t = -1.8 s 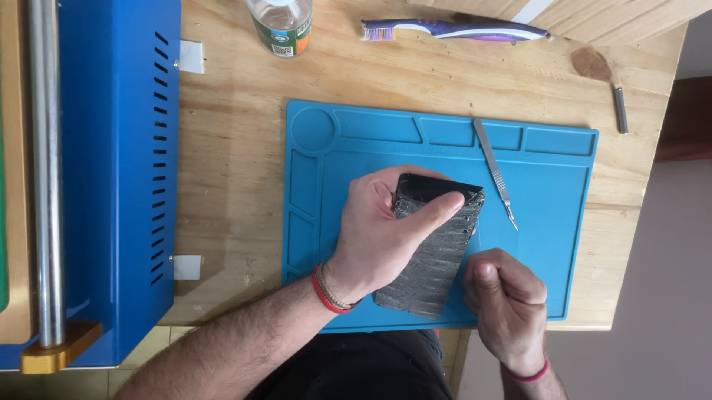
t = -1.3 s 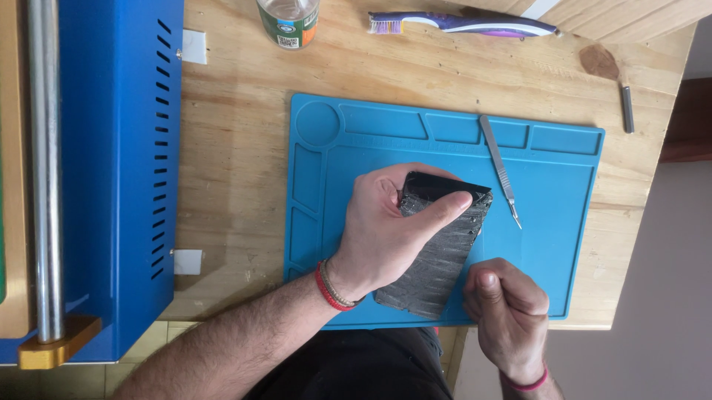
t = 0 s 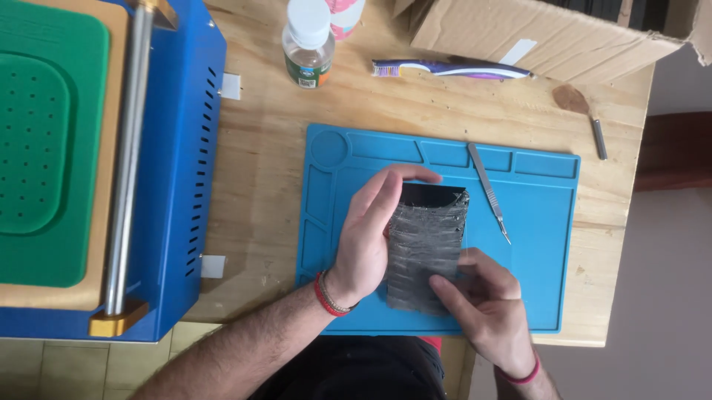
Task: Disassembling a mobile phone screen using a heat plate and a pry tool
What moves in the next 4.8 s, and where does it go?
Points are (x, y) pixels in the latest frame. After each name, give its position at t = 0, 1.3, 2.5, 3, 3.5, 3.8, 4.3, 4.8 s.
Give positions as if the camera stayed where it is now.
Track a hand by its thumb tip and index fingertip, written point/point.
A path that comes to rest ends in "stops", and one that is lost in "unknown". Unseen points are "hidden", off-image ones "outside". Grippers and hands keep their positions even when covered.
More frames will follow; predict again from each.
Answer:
phone screen panel with cracked black front and copper back: (426, 248) (362, 191) hidden (46, 182) (51, 133) (33, 141) (27, 128) outside
small wire spool with blue and white label: hidden (363, 233) (329, 179) hidden outside outside outside hidden
left hand: (393, 173)/(436, 185) (354, 174)/(366, 189) (277, 142)/(307, 73) unknown
right hand: (435, 282)/(444, 277) (384, 222)/(394, 243) unknown

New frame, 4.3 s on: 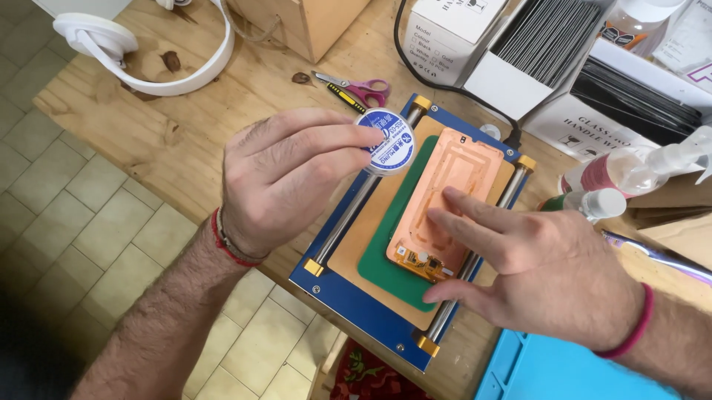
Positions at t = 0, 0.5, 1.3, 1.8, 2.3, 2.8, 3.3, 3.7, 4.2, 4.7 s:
small wire spool with blue and white label: (385, 141) (381, 128) (344, 182) (337, 141) (330, 193) (328, 205) stops
left hand: (359, 143)/(367, 159) (341, 127)/(360, 146) (318, 195)/(313, 198) (317, 144)/(322, 161) (322, 197)/(325, 196) (276, 182)/(294, 163) (280, 88)/(254, 75) (279, 84)/(253, 94) (274, 74)/(249, 89) (273, 73)/(249, 84)
right hand: (430, 292)/(442, 207) (440, 262)/(431, 225) (429, 331)/(435, 252) (457, 250)/(430, 238) (488, 279)/(422, 252) (466, 272)/(437, 255) (437, 255)/(419, 255) (433, 259)/(399, 244) (450, 268)/(394, 250) (450, 274)/(395, 243)

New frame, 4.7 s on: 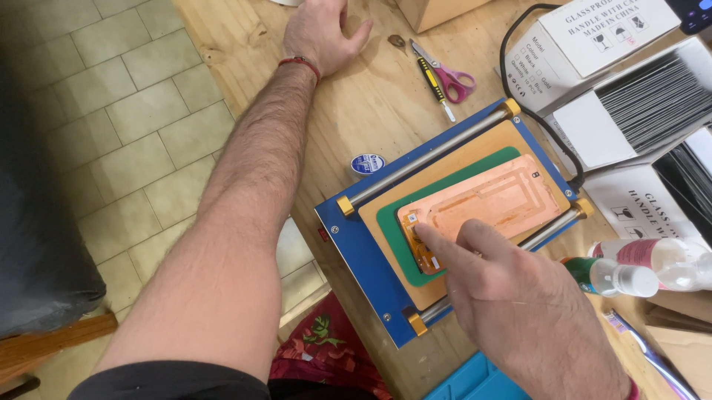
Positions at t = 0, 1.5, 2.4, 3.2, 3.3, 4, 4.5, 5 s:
left hand: (370, 22)/(343, 24) (355, 21)/(332, 26) stops
right hand: (459, 271)/(422, 219) (450, 272)/(427, 247) (453, 266)/(421, 231) stops

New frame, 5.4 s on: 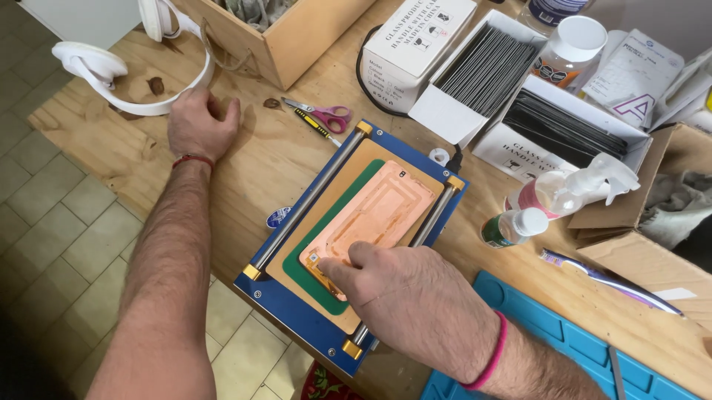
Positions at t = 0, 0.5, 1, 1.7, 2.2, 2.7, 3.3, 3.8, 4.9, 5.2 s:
left hand: (235, 101)/(215, 114) (234, 101)/(215, 113) (234, 101)/(214, 114) (234, 101)/(215, 114) (234, 101)/(215, 114) (234, 101)/(214, 113) (275, 177)/(283, 157) (359, 365)/(373, 239) (347, 253)/(356, 241) (334, 320)/(328, 272)
right hand: (370, 285)/(327, 260) (363, 284)/(331, 266) (361, 283)/(331, 265) (362, 285)/(332, 267) (378, 279)/(338, 269) (383, 288)/(329, 265) (351, 299)/(328, 263) (376, 322)/(375, 317) (401, 317)/(410, 321) (398, 317)/(403, 315)

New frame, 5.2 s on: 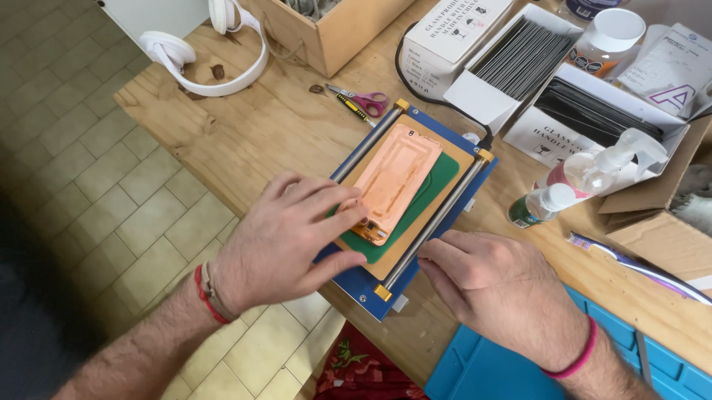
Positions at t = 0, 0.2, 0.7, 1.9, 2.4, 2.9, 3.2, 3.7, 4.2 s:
phone screen panel with cracked black front and copper back: (390, 183) (390, 182) (398, 180) (400, 195) (398, 194) (399, 194) (406, 185) (405, 188) (408, 191)
left hand: (366, 254)/(363, 215) (363, 244)/(369, 219) (414, 201)/(384, 136) (380, 253)/(371, 208) (381, 261)/(373, 200) (381, 268)/(372, 208) (400, 318)/(398, 184) (412, 310)/(403, 193) (405, 287)/(405, 180)
right hand: (423, 261)/(427, 261) (420, 261)/(421, 257) (435, 261)/(436, 259) (425, 253)/(430, 255) (432, 245)/(437, 245) (398, 276)/(402, 223) stops

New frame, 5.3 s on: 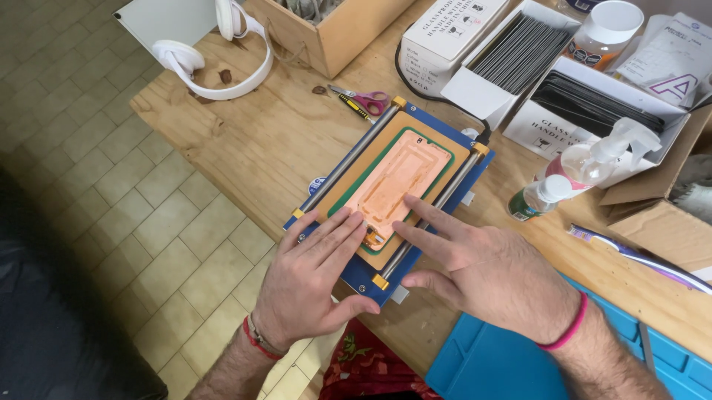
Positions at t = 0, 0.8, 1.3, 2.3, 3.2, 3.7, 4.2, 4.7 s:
left hand: (386, 309)/(365, 223) (335, 266)/(363, 224) (376, 325)/(365, 238) (393, 315)/(369, 243) (335, 258)/(371, 239) stops
right hand: (403, 283)/(396, 224) (366, 308)/(364, 235) (369, 310)/(364, 237) (400, 301)/(428, 292) (399, 311)/(420, 291) (403, 317)/(421, 295) (410, 322)/(418, 293) (409, 321)/(417, 292)

